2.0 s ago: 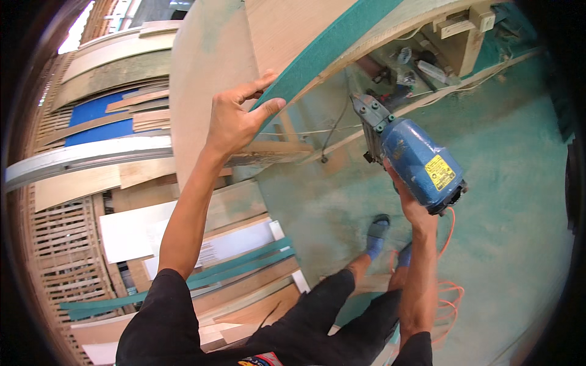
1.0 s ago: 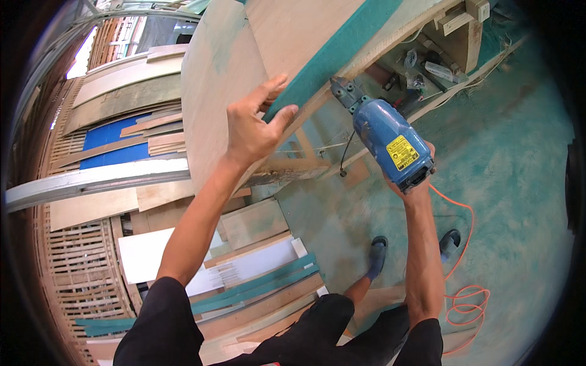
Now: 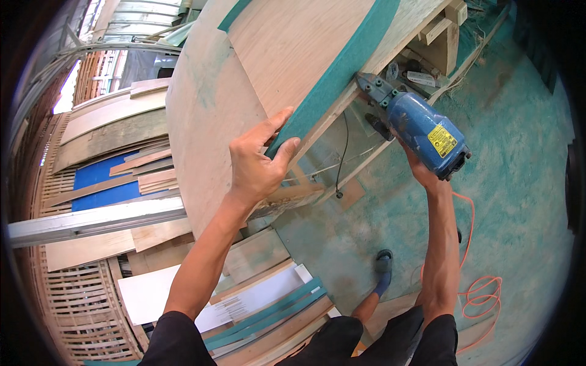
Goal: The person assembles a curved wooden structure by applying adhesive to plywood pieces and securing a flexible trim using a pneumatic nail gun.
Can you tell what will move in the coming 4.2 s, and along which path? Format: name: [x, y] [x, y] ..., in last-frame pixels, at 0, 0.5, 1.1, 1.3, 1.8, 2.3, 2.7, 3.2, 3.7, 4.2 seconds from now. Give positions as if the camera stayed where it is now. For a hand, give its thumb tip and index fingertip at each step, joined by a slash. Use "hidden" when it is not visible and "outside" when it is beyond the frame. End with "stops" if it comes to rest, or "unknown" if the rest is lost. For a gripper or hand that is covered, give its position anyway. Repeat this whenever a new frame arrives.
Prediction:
blue pneumatic nail gun: [419, 128] [387, 154] [369, 172] [367, 173] [376, 160] [448, 246] [521, 287] hidden hidden hidden
arched plywood panel with teal trim: [300, 50] [302, 47] [291, 65] [290, 67] [298, 50] [306, 31] [321, 24] [361, 5] [344, 8] [345, 15]
left hand: [295, 142]/[290, 112] [294, 140]/[286, 114] [287, 152]/[285, 120] [286, 151]/[285, 121] [288, 153]/[284, 120] [296, 159]/[276, 125] [344, 157]/[303, 133] [475, 136]/[431, 121] [426, 146]/[374, 132] [377, 122]/[373, 135]
right hand: [395, 154]/[407, 135] [380, 167]/[383, 154] [360, 181]/[364, 162] [360, 181]/[365, 160] [367, 185]/[381, 167] [440, 253]/[439, 250] [521, 285]/[517, 282] unknown

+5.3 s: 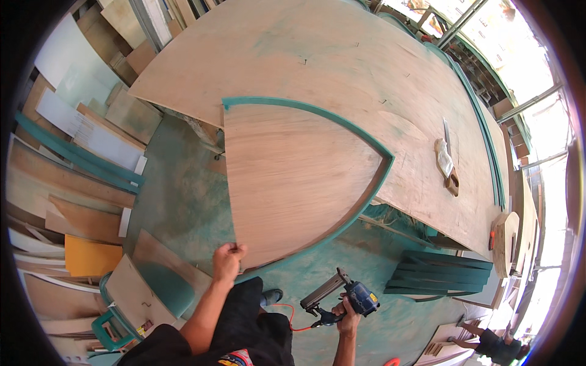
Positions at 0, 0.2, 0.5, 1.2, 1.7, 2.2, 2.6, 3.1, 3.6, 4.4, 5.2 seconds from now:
blue pneumatic nail gun: [346, 298] [349, 297] [350, 297] [341, 298] [334, 291] [333, 296] [357, 271] [354, 219] [338, 212] [336, 212] [346, 289]
arched plywood panel with teal trim: [298, 174] [299, 164] [306, 133] [300, 137] [315, 123] [330, 122] [333, 126] [329, 140] [326, 142] [330, 142] [321, 139]
left hand: [245, 245]/[245, 247] [264, 234]/[264, 238] [273, 189]/[269, 198] [256, 195]/[258, 199] [293, 181]/[284, 188] [320, 181]/[312, 190] [331, 213]/[314, 183] [312, 203]/[310, 183] [313, 204]/[310, 183] [314, 202]/[311, 181] [322, 186]/[324, 194]
right hand: [346, 298]/[343, 295] [347, 298]/[345, 295] [347, 297]/[345, 294] [336, 298]/[334, 296] [329, 294]/[327, 292] [330, 296]/[329, 293] [347, 273]/[347, 268] [343, 223]/[342, 223] [329, 222]/[337, 213] [323, 222]/[329, 213] [340, 289]/[338, 288]

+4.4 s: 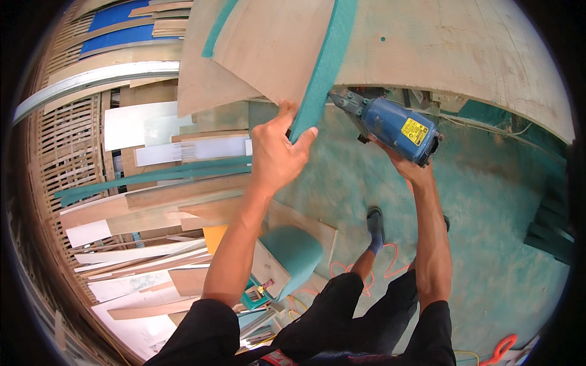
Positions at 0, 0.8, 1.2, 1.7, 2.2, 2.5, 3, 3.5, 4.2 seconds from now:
blue pneumatic nail gun: [394, 126] [440, 249] [429, 221] [414, 177] [426, 146] [426, 154] [413, 140] [413, 138] [401, 137]
arched plywood panel with teal trim: [279, 44] [283, 47] [275, 50] [280, 56] [299, 129] [302, 149] [309, 147] [308, 139] [313, 143]
left hand: [312, 129]/[299, 103] [324, 100]/[343, 108] [307, 116]/[322, 120] [316, 132]/[303, 108] [309, 149]/[295, 110] [311, 174]/[312, 129] [293, 156]/[299, 137] [291, 148]/[296, 132] [303, 154]/[288, 132]
right hand: [375, 147]/[384, 131] [430, 248]/[431, 245] [413, 223]/[414, 220] [396, 187]/[401, 184] [415, 152]/[417, 143] [418, 156]/[421, 146] [408, 147]/[411, 132] [407, 144]/[410, 126] [396, 144]/[398, 122]

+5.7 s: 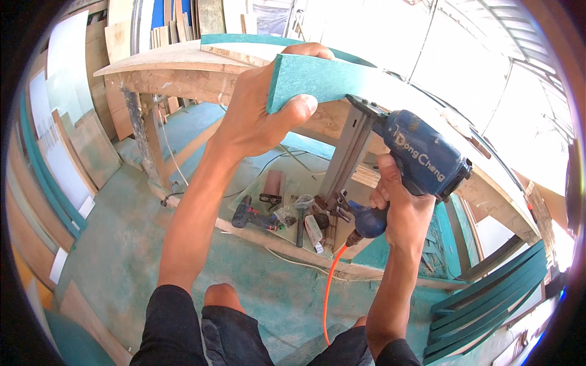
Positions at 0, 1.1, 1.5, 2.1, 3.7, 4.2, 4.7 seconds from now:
blue pneumatic nail gun: [403, 157] [403, 156] [408, 176] [446, 324] [507, 200] [501, 199] [507, 183]
arched plywood panel with teal trim: [302, 69] [296, 71] [288, 66] [297, 96] [288, 80] [286, 84] [293, 86]
left hand: [312, 105]/[319, 61] [307, 106]/[315, 59] [297, 103]/[300, 62] [310, 134]/[300, 133] [249, 209]/[246, 192] [285, 189]/[260, 197] [152, 185]/[150, 207]
right hand: [382, 158]/[386, 159] [382, 153]/[379, 165] [384, 181]/[380, 183] [439, 346]/[450, 334] [508, 190]/[504, 200] [501, 199]/[506, 211] [424, 158]/[437, 189]

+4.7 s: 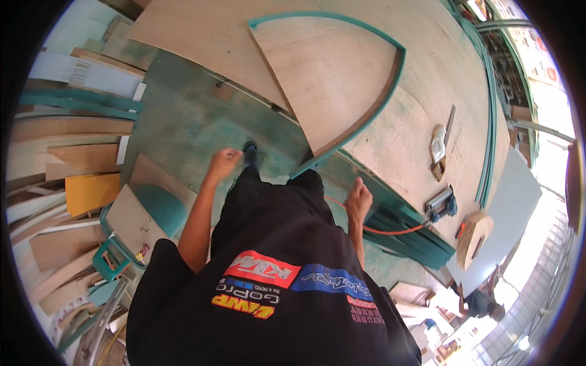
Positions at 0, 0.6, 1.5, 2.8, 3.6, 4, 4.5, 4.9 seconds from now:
arched plywood panel with teal trim: [330, 78] [327, 76] [330, 76] [291, 89] [276, 90] [253, 120] [255, 122] [251, 91]
left hand: [242, 153]/[239, 153] [234, 137]/[231, 138] [231, 46]/[233, 56] [337, 64]/[293, 30] outside [142, 44]/[169, 51] [177, 129]/[189, 129] [188, 119]/[196, 115]
right hand: [357, 179]/[352, 192] [294, 162]/[299, 164] [308, 156]/[308, 156] [345, 189]/[309, 189] [357, 181]/[336, 178] [377, 168]/[362, 169] [368, 151]/[356, 147] [345, 165]/[334, 159]

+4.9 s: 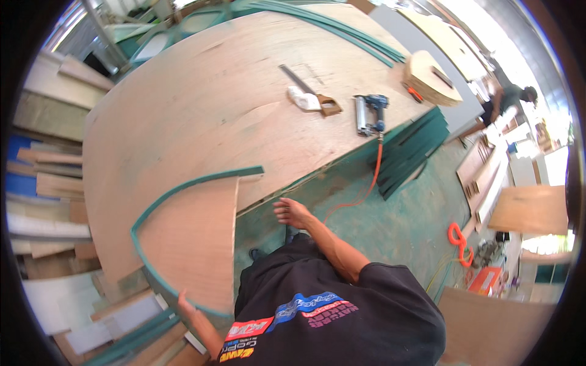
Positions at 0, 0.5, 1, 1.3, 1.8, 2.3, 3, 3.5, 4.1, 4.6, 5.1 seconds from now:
arched plywood panel with teal trim: [190, 238] [192, 221] [189, 211] [190, 204] stops
long teal trim strip: [339, 31] [339, 31] [339, 31] [339, 31] [339, 31] [339, 31] [343, 25] [338, 25] [327, 56] [304, 110] [301, 177]
left hand: [183, 287]/[185, 280] [193, 265]/[196, 261] [208, 249]/[207, 257] [214, 251]/[212, 254] [213, 261]/[208, 267] [312, 269]/[309, 278] [425, 293]/[423, 305] [405, 265]/[404, 277] [321, 215]/[320, 231] [323, 150]/[298, 150] [340, 292]/[322, 283]
right hand: [284, 199]/[276, 205] [320, 233]/[322, 234] [322, 236]/[323, 236] [330, 233]/[329, 235] [386, 114]/[381, 117] [394, 85]/[398, 85] [386, 76]/[395, 73] [374, 79]/[378, 72] [341, 108]/[341, 111] [344, 211]/[347, 211] [308, 111]/[297, 115]

